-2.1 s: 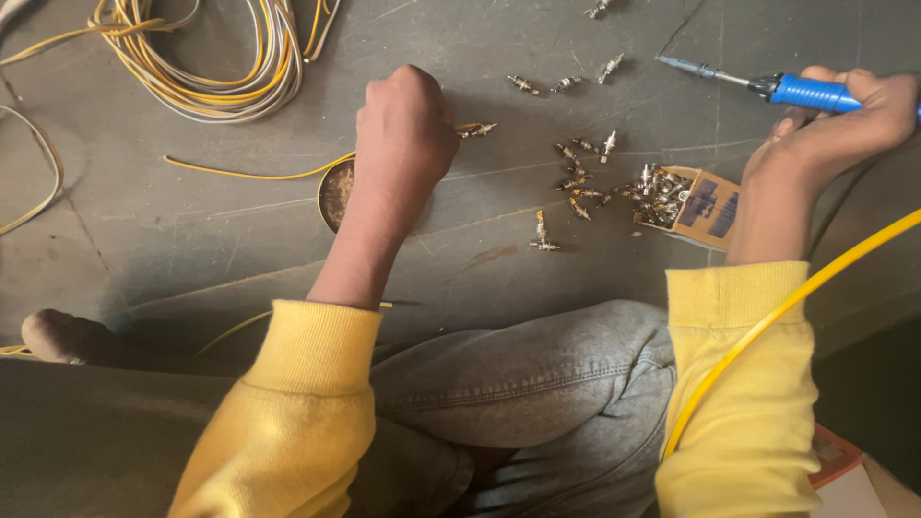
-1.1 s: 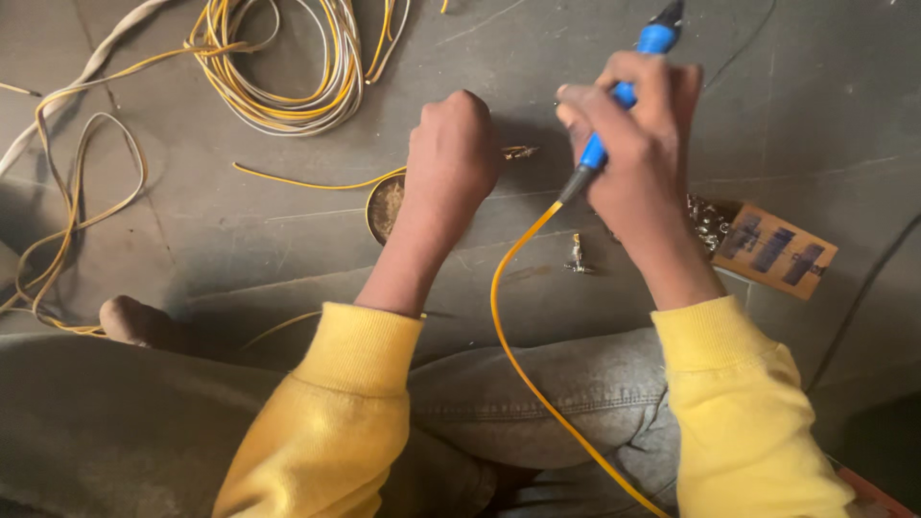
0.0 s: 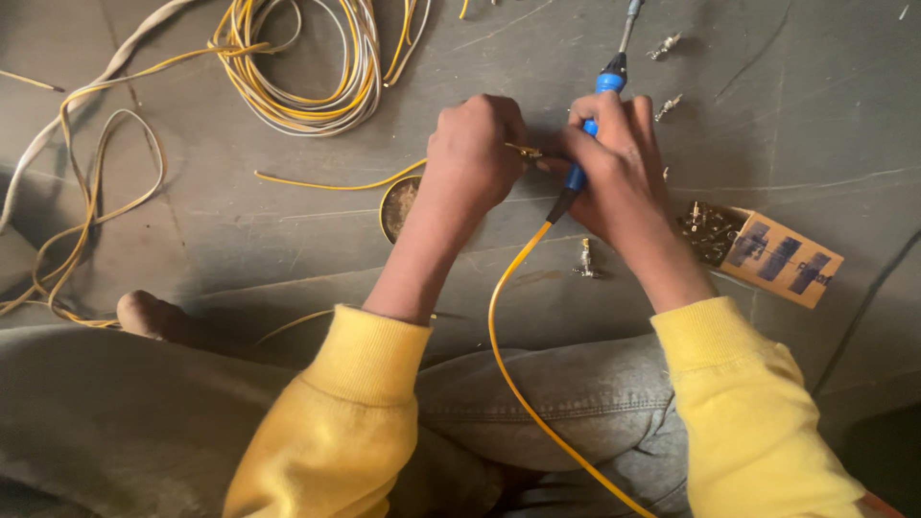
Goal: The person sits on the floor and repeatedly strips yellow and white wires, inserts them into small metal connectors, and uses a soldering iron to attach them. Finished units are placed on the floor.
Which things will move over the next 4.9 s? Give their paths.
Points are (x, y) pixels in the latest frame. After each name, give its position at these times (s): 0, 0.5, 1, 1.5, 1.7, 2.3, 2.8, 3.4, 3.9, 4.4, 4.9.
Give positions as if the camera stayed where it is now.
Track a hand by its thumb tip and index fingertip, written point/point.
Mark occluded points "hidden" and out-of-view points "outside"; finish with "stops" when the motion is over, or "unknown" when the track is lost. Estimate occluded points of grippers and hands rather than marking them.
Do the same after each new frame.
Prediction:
blue soldering iron: (604, 95) (612, 96) (609, 97) (722, 89) (743, 150) (669, 173) (626, 191) (629, 199) (624, 194) (591, 209) (606, 205)
right hand: (548, 163)/(552, 144) (550, 159)/(560, 139) (551, 156)/(568, 137) (672, 101)/(688, 73) (781, 154)/(763, 140) (684, 157)/(680, 154) (610, 179)/(617, 173) (617, 195)/(622, 182) (612, 186)/(614, 179) (586, 217)/(578, 188) (602, 211)/(590, 188)

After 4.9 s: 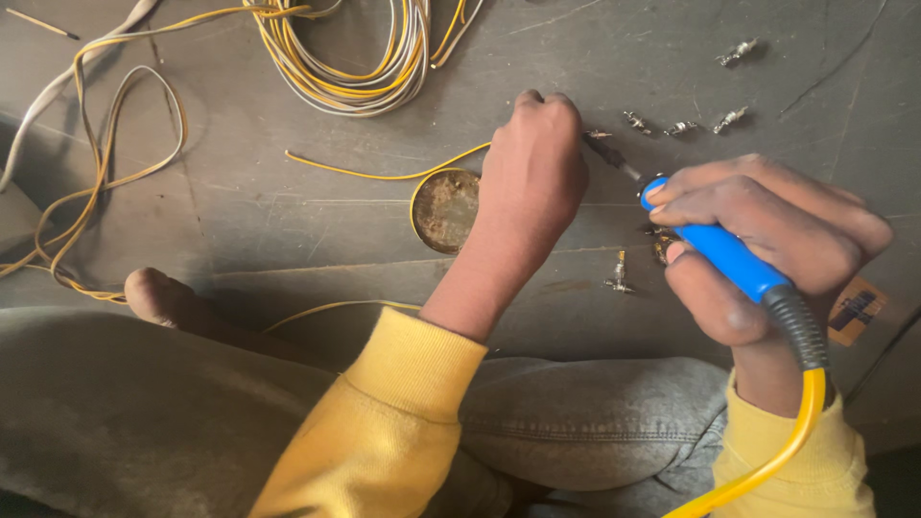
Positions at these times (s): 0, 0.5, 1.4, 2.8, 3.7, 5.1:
blue soldering iron: hidden hidden hidden hidden (891, 163) outside
right hand: (690, 237)/(680, 209) (735, 234)/(721, 210) (729, 232)/(728, 240) unknown

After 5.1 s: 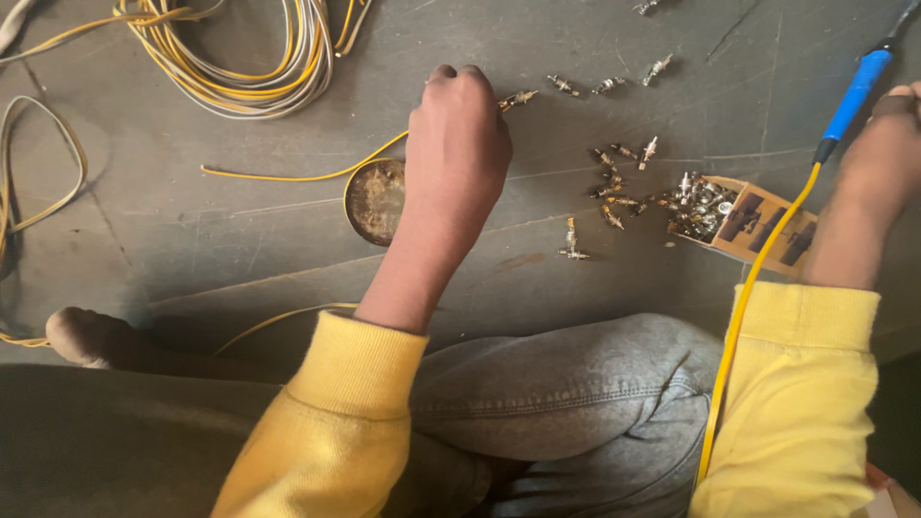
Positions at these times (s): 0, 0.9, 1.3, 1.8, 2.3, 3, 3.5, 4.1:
short yellow wire with metal connector: (381, 150) (391, 143) (391, 142) (391, 144) (398, 141) (403, 188) outside outside
left hand: (477, 111)/(473, 111) (483, 113)/(480, 103) (490, 110)/(478, 101) (501, 110)/(478, 104) (501, 105)/(480, 84) outside unknown
right hand: (893, 103)/(885, 99) (625, 78)/(618, 61) (540, 112)/(532, 88) (538, 110)/(537, 94) (547, 110)/(548, 83) (445, 92)/(458, 18) unknown

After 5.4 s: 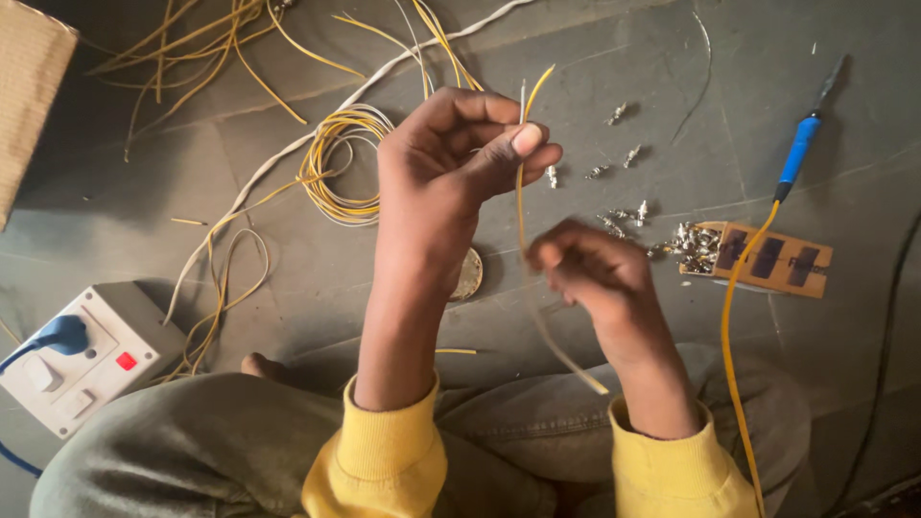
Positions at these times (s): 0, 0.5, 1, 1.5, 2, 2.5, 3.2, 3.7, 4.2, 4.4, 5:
short yellow and white wire: (522, 245) (544, 242) (547, 245) (548, 243) (539, 241) (581, 174) (581, 176) (567, 171) (534, 156) (493, 145) (485, 226)
left hand: (528, 135)/(520, 121) (576, 163)/(574, 155) (576, 176)/(570, 164) (578, 180)/(567, 167) (583, 186)/(565, 174) (580, 189)/(575, 157) (575, 190)/(580, 165) (561, 182)/(564, 155) (510, 163)/(524, 145) (487, 153)/(495, 137) (479, 155)/(476, 140)
right hand: (555, 253)/(542, 252) (616, 194)/(601, 159) (644, 188)/(616, 146) (682, 180)/(645, 138) (682, 184)/(646, 153) (690, 186)/(655, 162) (671, 188)/(637, 170) (656, 191)/(625, 178) (501, 250)/(522, 241) (534, 198)/(549, 215) (556, 131)/(560, 126)

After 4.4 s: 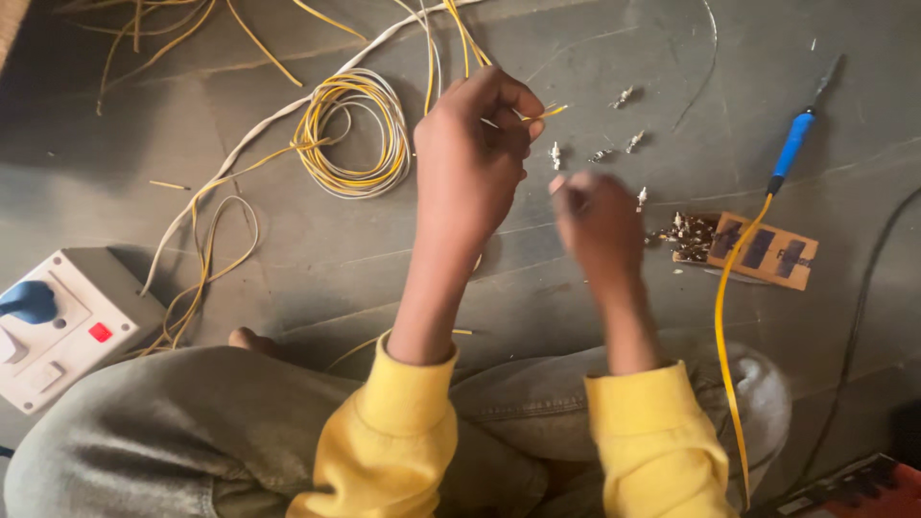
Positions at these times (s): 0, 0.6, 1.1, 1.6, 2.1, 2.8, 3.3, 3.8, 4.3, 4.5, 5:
blue soldering iron: (796, 137) (796, 137) (796, 137) (796, 137) (796, 137) (796, 137) (796, 137) (796, 137) (796, 137) (803, 135) (875, 100)
short yellow and white wire: (532, 118) (509, 205) (520, 119) (520, 163) (506, 197) (425, 249) stops
small metal connector: hidden (569, 112) (560, 117) (564, 114) (542, 133) (527, 154) stops
left hand: (522, 127)/(532, 110) (505, 131)/(503, 115) (550, 125)/(546, 106) (532, 128)/(533, 98) (502, 129)/(505, 124) (496, 150)/(500, 147) stops
right hand: (553, 180)/(566, 198) (583, 111)/(588, 106) (571, 114)/(578, 110) (576, 114)/(582, 106) (546, 142)/(548, 130) (538, 159)/(536, 145) (538, 159)/(536, 143) (549, 146)/(556, 127) (837, 160)/(831, 129) (797, 187)/(786, 149) outside/(907, 107)

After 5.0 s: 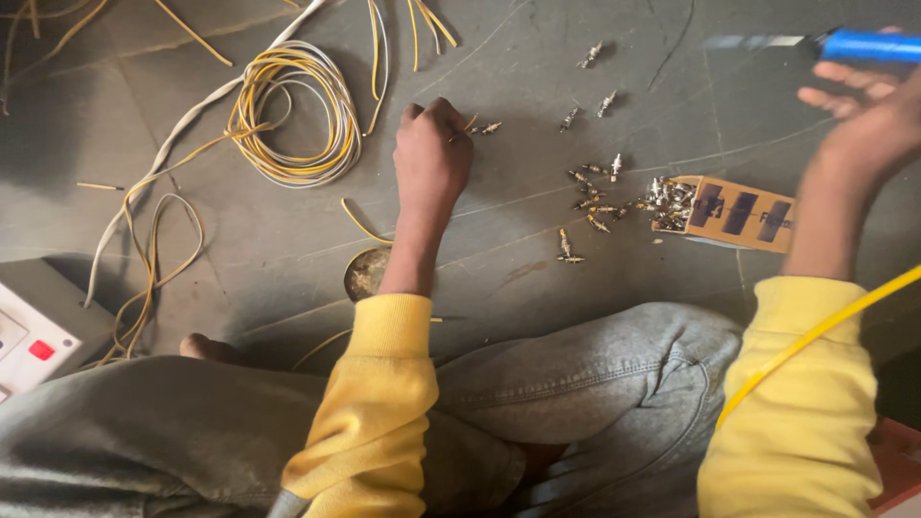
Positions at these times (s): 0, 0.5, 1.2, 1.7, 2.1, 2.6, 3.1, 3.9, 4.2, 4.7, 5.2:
blue soldering iron: (856, 45) (797, 67) (795, 47) (636, 84) (598, 91) (548, 98) (523, 105) (497, 127) (500, 128) (559, 98) (709, 80)
right hand: outside/(889, 51) (881, 60)/(833, 59) (864, 77)/(827, 37) (733, 71)/(686, 84) (686, 82)/(642, 94) (626, 89)/(596, 106) (582, 92)/(576, 92) (538, 125)/(557, 109) (534, 121)/(546, 118) (624, 105)/(623, 88) (747, 75)/(747, 78)

